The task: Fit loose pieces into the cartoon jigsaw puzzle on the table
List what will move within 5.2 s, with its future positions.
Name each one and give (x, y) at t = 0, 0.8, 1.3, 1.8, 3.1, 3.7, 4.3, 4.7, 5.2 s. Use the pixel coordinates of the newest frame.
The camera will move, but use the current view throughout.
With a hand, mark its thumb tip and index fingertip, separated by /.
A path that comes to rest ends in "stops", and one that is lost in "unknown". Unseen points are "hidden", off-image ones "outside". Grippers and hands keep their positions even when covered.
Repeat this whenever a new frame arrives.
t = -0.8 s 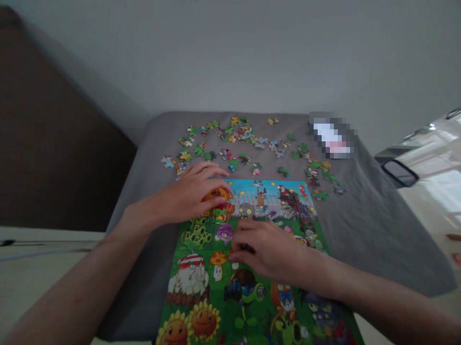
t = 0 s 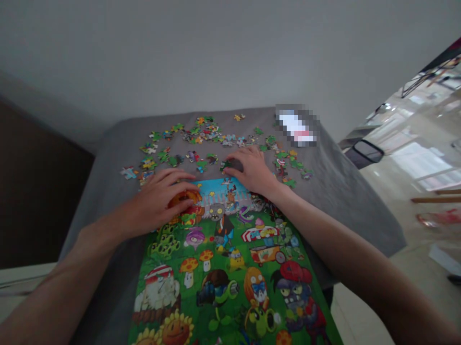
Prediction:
left hand: (195, 202)/(199, 194) (182, 181)/(181, 167) (182, 147)/(185, 141) (187, 146)/(191, 141) (187, 267)/(191, 267) (187, 260)/(185, 255) (187, 268)/(199, 247) (188, 266)/(186, 267) (193, 265)/(184, 271)
right hand: (227, 167)/(224, 161) (251, 157)/(248, 146) (251, 159)/(247, 150) (253, 159)/(247, 151) stops

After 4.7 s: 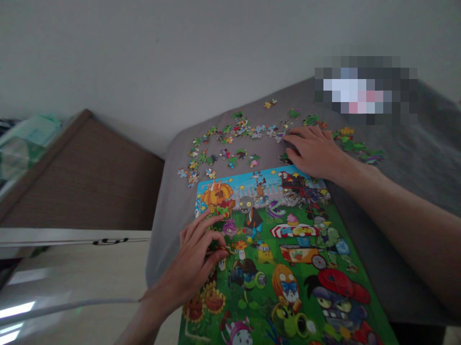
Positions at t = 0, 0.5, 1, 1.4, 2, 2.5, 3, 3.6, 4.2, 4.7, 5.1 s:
left hand: (223, 247)/(222, 247) (224, 247)/(220, 251) (223, 249)/(219, 254) (224, 248)/(215, 250) (227, 245)/(217, 236) (225, 241)/(217, 209) (188, 182)/(191, 175) (194, 164)/(193, 162) (199, 163)/(201, 158) (225, 145)/(225, 139) (242, 130)/(245, 125)
right hand: (288, 148)/(280, 139) (288, 148)/(280, 139) (287, 148)/(280, 139) (287, 148)/(280, 140) (288, 148)/(280, 140) (288, 148)/(281, 141) (285, 148)/(282, 138) (293, 144)/(286, 137) stops

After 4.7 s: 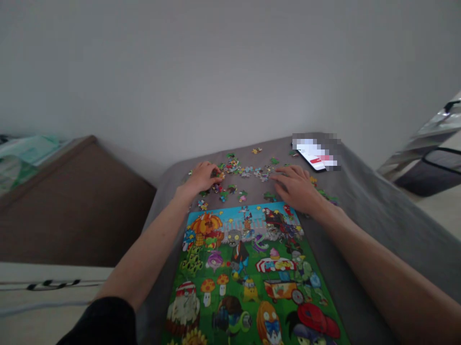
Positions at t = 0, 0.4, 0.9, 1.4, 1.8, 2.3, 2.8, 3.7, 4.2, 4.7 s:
blue-grey fence puzzle piece: (248, 172) (248, 172) (250, 159) (248, 224) (250, 226) stops
left hand: (220, 179)/(219, 174) (235, 168)/(238, 164) (248, 160)/(249, 158) (248, 225)/(248, 225) (250, 227)/(250, 226) (252, 221)/(261, 226) (253, 239)/(257, 206) (253, 231)/(255, 222) (251, 233)/(246, 228) (252, 231)/(246, 224)

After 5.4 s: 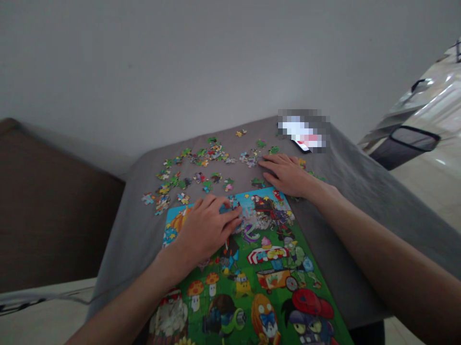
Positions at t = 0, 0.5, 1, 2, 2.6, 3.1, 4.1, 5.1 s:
grey fence puzzle piece: (244, 156) (244, 156) (244, 156) (262, 207) (261, 202) (258, 210) (259, 207) (259, 211)
left hand: (238, 221)/(241, 212) (239, 220)/(240, 213) (194, 180)/(198, 182) (243, 227)/(249, 220) (239, 223)/(244, 218) (242, 225)/(248, 217) stops
right hand: (265, 173)/(257, 164) (264, 170)/(257, 162) (251, 160)/(248, 152) (259, 202)/(256, 202) (261, 197)/(256, 196) (260, 209)/(259, 207) (261, 207)/(252, 206) (265, 224)/(260, 207)

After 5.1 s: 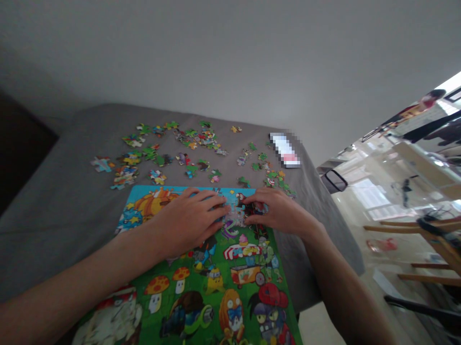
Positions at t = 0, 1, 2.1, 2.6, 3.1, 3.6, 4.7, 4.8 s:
grey and purple puzzle piece: (241, 159) (241, 159) (241, 159) (241, 162) (235, 210) (230, 219) stops
left hand: (224, 220)/(229, 215) (222, 222)/(228, 215) (222, 222)/(228, 214) (222, 224)/(229, 214) (212, 219)/(229, 213) (214, 217)/(225, 215) (219, 218)/(227, 214) (219, 218)/(228, 213)
right hand: (244, 223)/(242, 206) (242, 211)/(240, 205) (253, 162)/(249, 156) (241, 163)/(241, 159) (241, 214)/(233, 211) (231, 229)/(232, 223) (237, 216)/(232, 226) (238, 218)/(233, 221)

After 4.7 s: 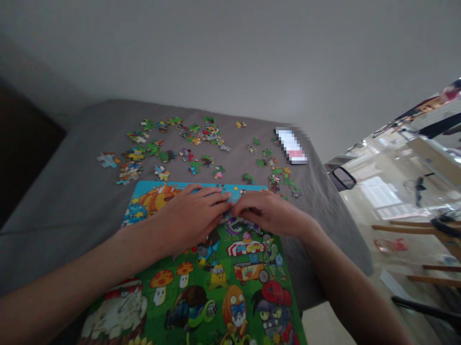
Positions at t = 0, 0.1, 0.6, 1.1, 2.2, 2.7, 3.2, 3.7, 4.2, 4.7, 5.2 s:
left hand: (222, 214)/(230, 210) (223, 214)/(231, 209) (222, 214)/(232, 210) (224, 214)/(232, 208) (224, 215)/(232, 209) (224, 216)/(231, 209) (191, 172)/(194, 161) (191, 171)/(193, 166) (180, 156)/(182, 149) (165, 152)/(167, 144) (161, 150)/(167, 141)
right hand: (240, 213)/(235, 223) (242, 214)/(236, 218) (251, 238)/(247, 224) (234, 230)/(235, 216) (237, 212)/(236, 215) (273, 168)/(265, 165) (282, 160)/(275, 157) (285, 159)/(279, 155) (279, 163)/(272, 161) (274, 167)/(266, 165) (273, 168)/(265, 166)

